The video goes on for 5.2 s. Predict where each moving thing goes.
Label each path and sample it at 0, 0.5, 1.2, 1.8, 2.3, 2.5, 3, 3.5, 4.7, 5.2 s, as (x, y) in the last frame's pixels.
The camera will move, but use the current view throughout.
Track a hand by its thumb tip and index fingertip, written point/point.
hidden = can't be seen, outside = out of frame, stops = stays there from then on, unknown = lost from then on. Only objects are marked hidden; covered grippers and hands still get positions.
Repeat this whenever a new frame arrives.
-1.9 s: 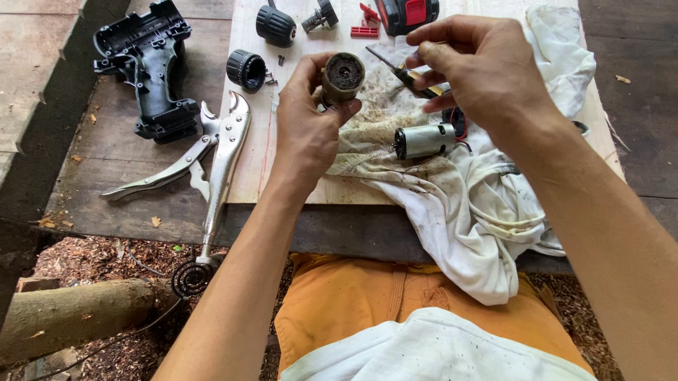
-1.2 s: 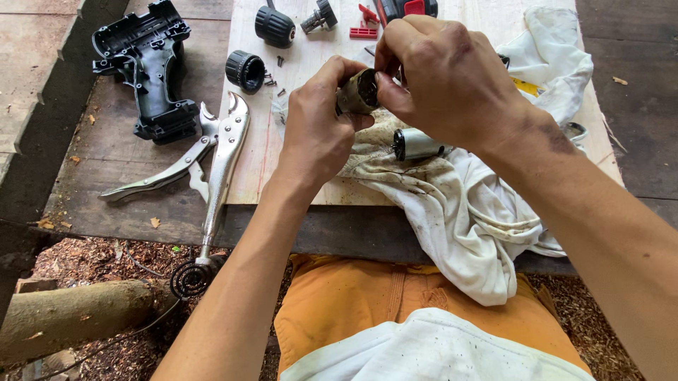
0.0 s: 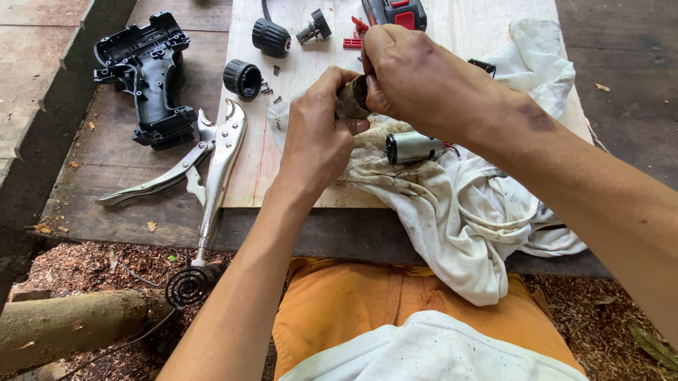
cylindrical metal gearbox: (353, 98) (341, 95) (341, 126) (337, 123) (330, 116) stops
black plastic ring: (362, 92) (387, 45) (382, 105) (380, 112) (365, 102) (360, 99) (364, 137) hidden (350, 170) (350, 170)
left hand: (355, 111)/(362, 86) (346, 109)/(350, 79) (320, 135)/(346, 107) (310, 140)/(345, 95) (354, 98)/(346, 104) (349, 93)/(344, 100) (354, 131)/(351, 139) (357, 132)/(356, 134) (348, 211)/(344, 197) (330, 199)/(334, 193)
right hand: (366, 76)/(381, 61) (397, 39)/(407, 38) (387, 97)/(399, 93) (386, 102)/(397, 96) (379, 92)/(386, 85) (400, 106)/(393, 89) (434, 99)/(427, 75) (412, 174)/(410, 157) (410, 250)/(401, 226) (437, 217)/(439, 201)

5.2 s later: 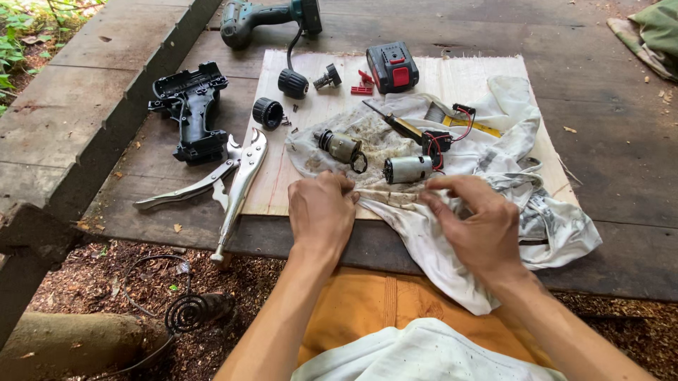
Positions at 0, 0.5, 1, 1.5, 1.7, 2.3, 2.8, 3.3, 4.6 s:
black plastic ring: (359, 162) (364, 159) (371, 132) (379, 100) (378, 109) (397, 101) (412, 103) (404, 105) (400, 129)
silver electric motor with wired switch: (408, 169) (409, 167) (409, 154) (420, 103) (431, 102) (448, 114) (430, 121) (422, 120) (420, 139)
left hand: (341, 190)/(344, 187) (349, 155)/(360, 154) (358, 154)/(360, 154) (366, 96)/(375, 99) (378, 81)/(381, 82) (385, 90)/(390, 95) (410, 105)/(405, 100) (408, 118)/(407, 85) (405, 142)/(394, 120)
right hand: (426, 199)/(428, 186) (419, 181)/(409, 145) (409, 173)/(413, 141) (408, 124)/(414, 105) (433, 104)/(415, 94) (426, 144)/(435, 110) (404, 141)/(425, 108) (398, 145)/(419, 103) (402, 158)/(406, 124)

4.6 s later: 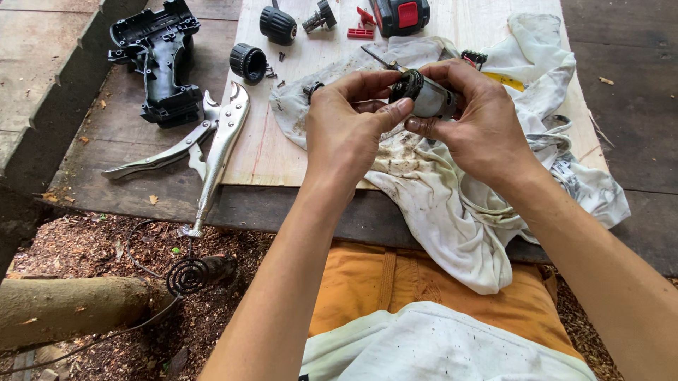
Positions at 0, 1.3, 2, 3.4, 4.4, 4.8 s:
cylindrical metal gearbox: (315, 93) (315, 93) (315, 93) (335, 33) (336, 68) (341, 69)
black plastic ring: (406, 89) (425, 67) (416, 67) (416, 39) (428, 46) (424, 63)
silver electric motor with wired switch: (427, 97) (430, 81) (425, 79) (422, 56) (428, 63) (428, 77)
thin metal washer plate: hidden hidden hidden (352, 31) (350, 61) (354, 66)
left hand: (411, 106)/(397, 76) (418, 59)/(398, 48) (436, 73)/(411, 45) (334, 42)/(342, 17) (345, 95)/(342, 51) (353, 102)/(344, 53)
right hand: (406, 126)/(413, 81) (412, 115)/(419, 71) (407, 111)/(412, 69) (403, 91)/(408, 52) (413, 99)/(411, 49) (412, 110)/(411, 57)

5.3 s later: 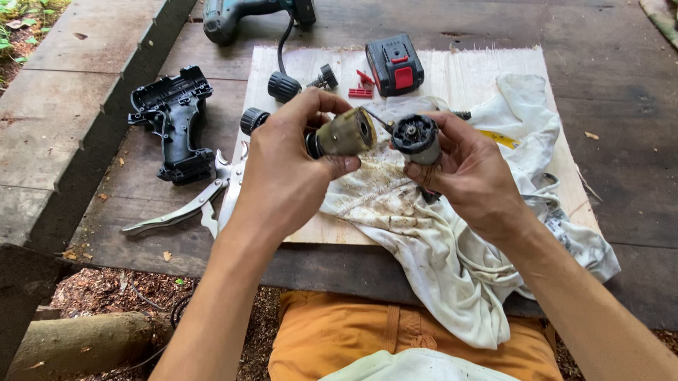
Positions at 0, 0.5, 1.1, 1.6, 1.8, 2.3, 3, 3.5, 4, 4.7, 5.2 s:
cylindrical metal gearbox: (343, 134) (341, 130) (357, 132) (363, 134) (360, 135) (351, 140) (349, 144) (348, 155) (349, 154) (354, 142) (344, 135)
black plastic ring: (413, 133) (404, 136) (390, 137) (384, 143) (381, 143) (375, 145) (372, 149) (371, 157) (372, 157) (381, 147) (386, 136)
silver electric motor with wired switch: (420, 143) (417, 144) (410, 144) (408, 146) (406, 146) (406, 147) (403, 150) (401, 157) (402, 156) (411, 149) (414, 138)
thin metal washer plate: (366, 128) (365, 130) hidden hidden hidden hidden hidden hidden hidden hidden (377, 136)
left hand: (358, 164)/(350, 115) (363, 163)/(348, 113) (352, 153)/(356, 112) (357, 159)/(360, 111) (356, 158)/(360, 113) (351, 162)/(354, 125) (356, 155)/(347, 136) (354, 149)/(341, 145) (357, 158)/(345, 151) (362, 157)/(354, 128) (355, 152)/(350, 122)
right hand: (406, 173)/(405, 129) (403, 176)/(401, 130) (403, 169)/(393, 123) (406, 169)/(392, 124) (399, 165)/(390, 122) (391, 174)/(381, 131) (389, 177)/(379, 137) (388, 178)/(378, 152) (387, 182)/(377, 144) (394, 175)/(385, 130) (400, 168)/(388, 124)

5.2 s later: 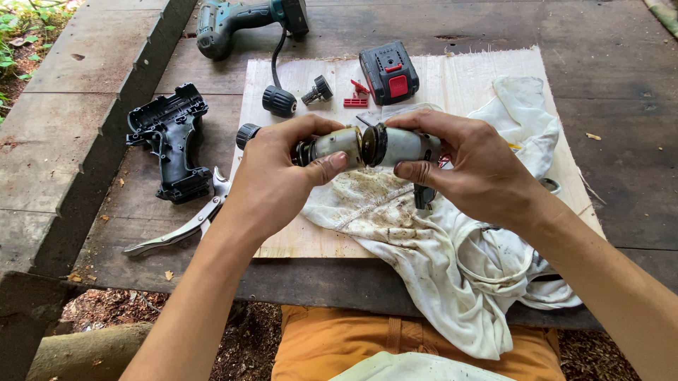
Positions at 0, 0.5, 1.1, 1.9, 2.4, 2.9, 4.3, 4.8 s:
cylindrical metal gearbox: (333, 148) (337, 152) (327, 170) (328, 161) stops
black plastic ring: (377, 145) (395, 127) (425, 134) (382, 177) (385, 184) (380, 170) (377, 188) (378, 191)
silver electric motor with wired switch: (406, 146) (410, 132) (424, 144) (387, 182) (388, 188) (389, 178) (393, 188) (390, 191)
thin metal washer plate: (369, 146) (389, 124) (422, 130) (380, 174) (383, 181) (377, 167) (374, 189) (375, 192)
left hand: (347, 163)/(342, 132) (338, 174)/(336, 135) (338, 190)/(327, 151) (341, 178)/(327, 146) (342, 175)/(325, 144) stops
right hand: (393, 178)/(380, 133) (410, 168)/(394, 120) (410, 180)/(418, 125) (365, 201)/(387, 161) (366, 200)/(389, 166) (364, 192)/(387, 158) (389, 209)/(380, 168) (379, 217)/(378, 176)

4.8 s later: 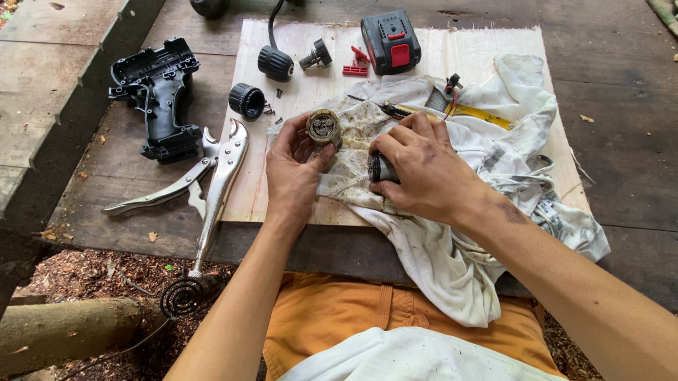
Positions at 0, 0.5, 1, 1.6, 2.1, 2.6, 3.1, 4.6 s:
cylindrical metal gearbox: (323, 129) (321, 126) (329, 118) (332, 132) (337, 146) (316, 134) (333, 144) (306, 122)
black plastic ring: (375, 167) (379, 152) (404, 133) (407, 136) (408, 137) (407, 138) (381, 141) (356, 139)
silver electric motor with wired switch: (387, 167) (391, 155) (409, 138) (411, 141) (412, 141) (411, 142) (394, 147) (379, 157)
thin metal washer plate: (372, 167) (375, 151) (403, 130) (406, 133) (407, 134) (406, 135) (380, 138) hidden
left hand: (335, 146)/(320, 116) (331, 140)/(319, 112) (318, 119)/(328, 103) (319, 142)/(332, 119) (322, 161)/(344, 124) (364, 158)/(385, 113) (316, 152)/(338, 123) (312, 141)/(298, 109)
right hand: (374, 193)/(376, 151) (372, 174)/(379, 137) (386, 152)/(408, 123) (393, 154)/(410, 124) (397, 154)/(410, 125) (397, 155)/(412, 120) (373, 159)/(383, 127) (360, 119)/(362, 110)

